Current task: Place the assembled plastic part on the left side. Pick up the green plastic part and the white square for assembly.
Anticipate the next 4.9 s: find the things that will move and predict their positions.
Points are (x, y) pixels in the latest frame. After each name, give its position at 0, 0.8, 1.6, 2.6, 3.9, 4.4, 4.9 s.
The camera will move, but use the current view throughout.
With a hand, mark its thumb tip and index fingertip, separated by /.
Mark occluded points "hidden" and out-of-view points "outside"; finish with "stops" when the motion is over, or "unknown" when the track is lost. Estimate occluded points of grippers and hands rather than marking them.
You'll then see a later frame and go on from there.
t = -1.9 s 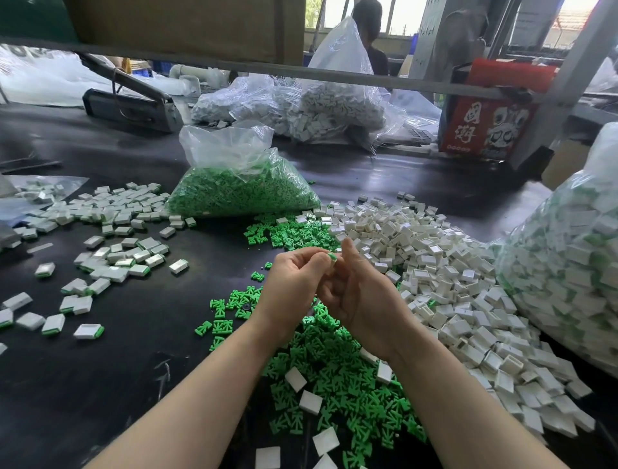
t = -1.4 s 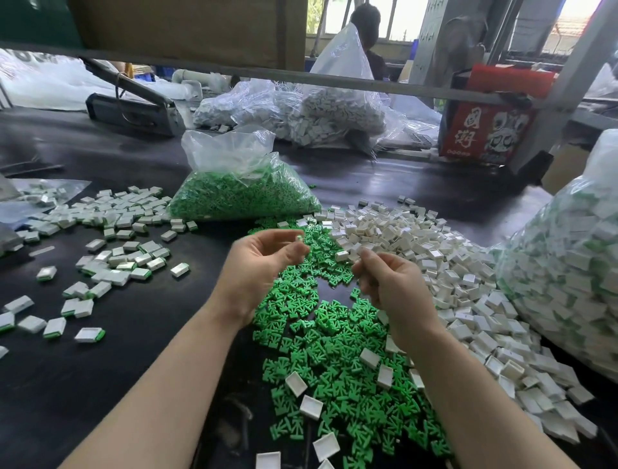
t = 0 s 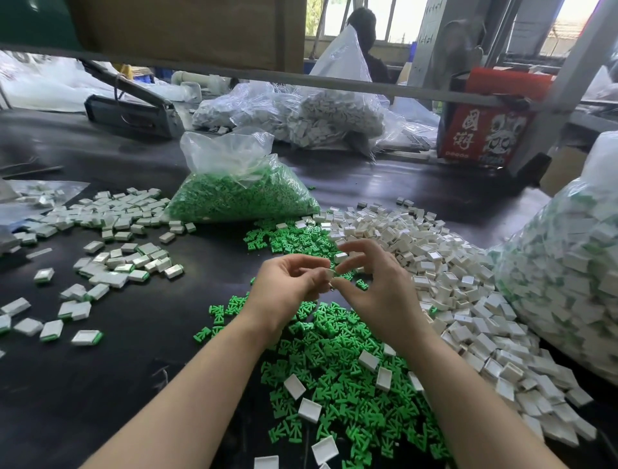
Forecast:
white square plastic shell: (328, 275) (317, 259) (332, 254) (325, 253) (330, 270) hidden hidden
small green plastic clip: hidden hidden (340, 249) (333, 254) (332, 266) hidden hidden
left hand: (329, 271)/(331, 265) (322, 256)/(324, 254) (331, 262)/(331, 250) (331, 259)/(329, 249) (333, 271)/(330, 291) (335, 278)/(324, 296) (338, 284)/(336, 304)
right hand: (328, 278)/(336, 250) (334, 283)/(334, 283) (341, 252)/(344, 245) (334, 258)/(336, 251) (331, 261)/(333, 295) (332, 265)/(344, 302) (330, 266)/(345, 310)

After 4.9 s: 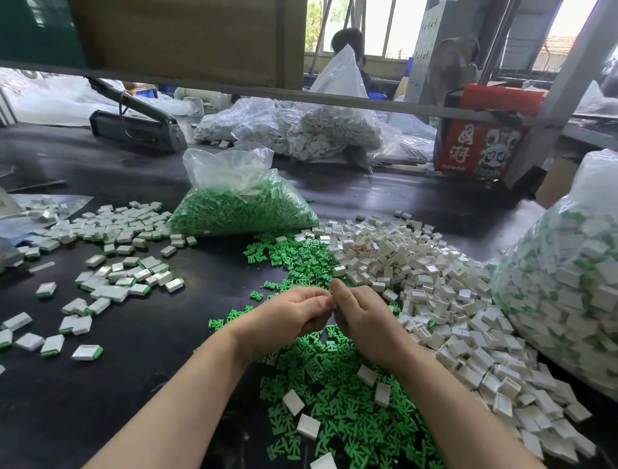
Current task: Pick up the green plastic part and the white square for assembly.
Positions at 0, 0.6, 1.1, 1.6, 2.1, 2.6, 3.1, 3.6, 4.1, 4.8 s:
left hand: (336, 298)/(334, 319) (324, 285)/(324, 305) (329, 290)/(318, 312) (328, 288)/(327, 310) (331, 292)/(326, 315) (334, 291)/(329, 314) (337, 289)/(336, 313) (329, 283)/(326, 301) (327, 286)/(317, 305) (332, 294)/(323, 313)
right hand: (329, 280)/(343, 324) (330, 281)/(335, 311) (331, 285)/(347, 308) (333, 279)/(338, 313) (331, 285)/(343, 315) (337, 278)/(345, 314) (338, 279)/(338, 314) (351, 273)/(335, 274) (339, 282)/(338, 286) (336, 282)/(336, 311)

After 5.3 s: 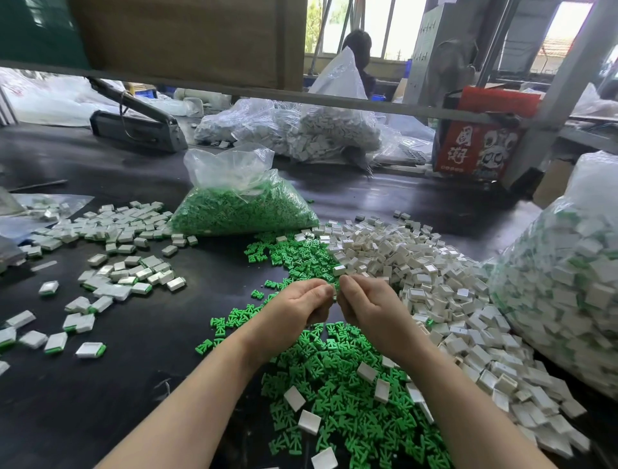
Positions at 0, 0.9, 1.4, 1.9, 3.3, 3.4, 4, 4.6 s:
left hand: (333, 286)/(329, 307) (333, 282)/(334, 301) (334, 279)/(340, 295) (333, 286)/(328, 308) (333, 297)/(330, 312) (333, 298)/(331, 312) (340, 297)/(345, 323) (343, 297)/(352, 312)
right hand: (340, 276)/(349, 309) (343, 271)/(341, 301) (347, 267)/(349, 298) (340, 278)/(349, 308) (336, 294)/(347, 316) (335, 292)/(342, 319) (329, 283)/(329, 323) (339, 284)/(336, 319)

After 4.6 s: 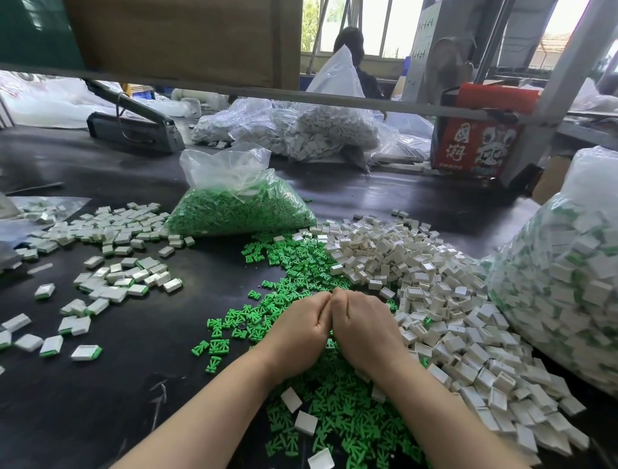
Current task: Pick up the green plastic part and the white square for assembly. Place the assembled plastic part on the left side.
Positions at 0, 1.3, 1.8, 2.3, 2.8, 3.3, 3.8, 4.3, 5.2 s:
white square plastic shell: hidden hidden hidden (333, 312) (311, 403) stops
white square plastic shell: hidden hidden hidden hidden hidden hidden (340, 300) (325, 282) (319, 278)
left hand: (340, 296)/(349, 311) (331, 287)/(329, 309) (332, 300)/(325, 317) (336, 315)/(326, 339) (320, 280)/(319, 324) (319, 288)/(326, 308) (338, 295)/(336, 287) (332, 298)/(332, 273) (325, 279)/(316, 269)
right hand: (336, 283)/(333, 318) (335, 283)/(343, 309) (330, 298)/(347, 323) (332, 310)/(350, 331) (338, 304)/(355, 318) (359, 306)/(356, 301) (341, 303)/(340, 297) (341, 313)/(339, 312) (342, 280)/(341, 265)

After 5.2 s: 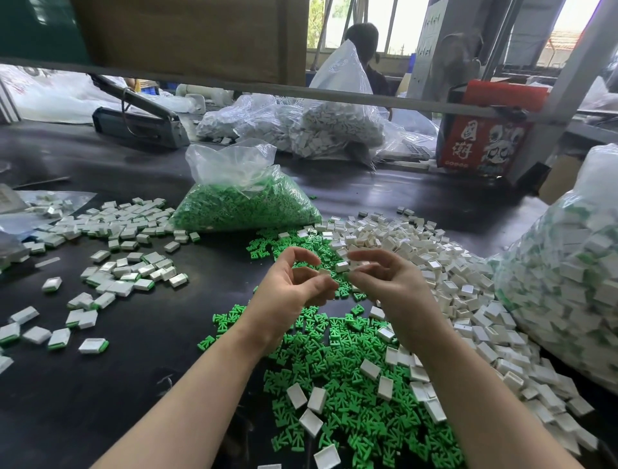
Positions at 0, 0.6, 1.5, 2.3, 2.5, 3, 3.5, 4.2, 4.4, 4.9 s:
white square plastic shell: (325, 275) (337, 270) (332, 269) hidden hidden hidden hidden (340, 278) hidden hidden
left hand: (331, 276)/(322, 266) (343, 276)/(341, 266) (336, 278)/(337, 267) (336, 288)/(337, 311) (338, 292)/(334, 312) (342, 302)/(350, 320) (345, 290)/(360, 300) (337, 279)/(360, 272) (331, 287)/(360, 281) (336, 284)/(361, 285)
right hand: (348, 277)/(347, 262) (348, 270)/(349, 259) (339, 273)/(340, 266) (337, 282)/(343, 309) (336, 283)/(342, 313) (334, 287)/(332, 330) (336, 274)/(334, 309) (339, 264)/(311, 296) (331, 269)/(305, 299) (327, 278)/(307, 296)

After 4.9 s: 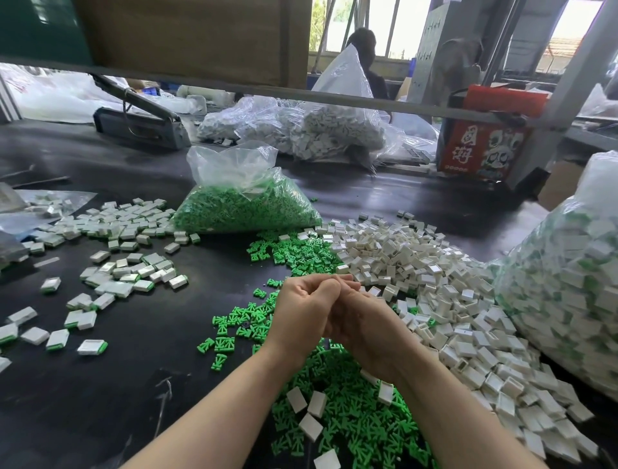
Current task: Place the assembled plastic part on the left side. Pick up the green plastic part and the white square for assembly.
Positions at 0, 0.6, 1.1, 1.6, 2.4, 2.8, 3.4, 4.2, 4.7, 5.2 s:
white square plastic shell: hidden hidden (312, 262) (244, 262) (164, 262) stops
white square plastic shell: hidden hidden hidden hidden (332, 279) (333, 276) (327, 274) (327, 267) (333, 271) (329, 285)
small green plastic clip: hidden hidden hidden hidden hidden hidden (350, 277) (341, 267) (341, 268) (338, 284)
left hand: (337, 288)/(362, 289) (335, 285)/(361, 291) (316, 269)/(319, 266) (202, 273)/(187, 262) (335, 280)/(336, 272) (338, 285)/(343, 269) (330, 271)/(334, 272) (329, 269)/(326, 261) (334, 273)/(330, 268) (337, 285)/(330, 287)
right hand: (328, 281)/(308, 298) (328, 278)/(306, 300) (365, 259)/(344, 300) (375, 283)/(379, 291) (344, 289)/(341, 278) (354, 307)/(353, 306) (353, 277)/(352, 270) (345, 275)/(347, 266) (342, 274)/(343, 268) (340, 289)/(339, 282)

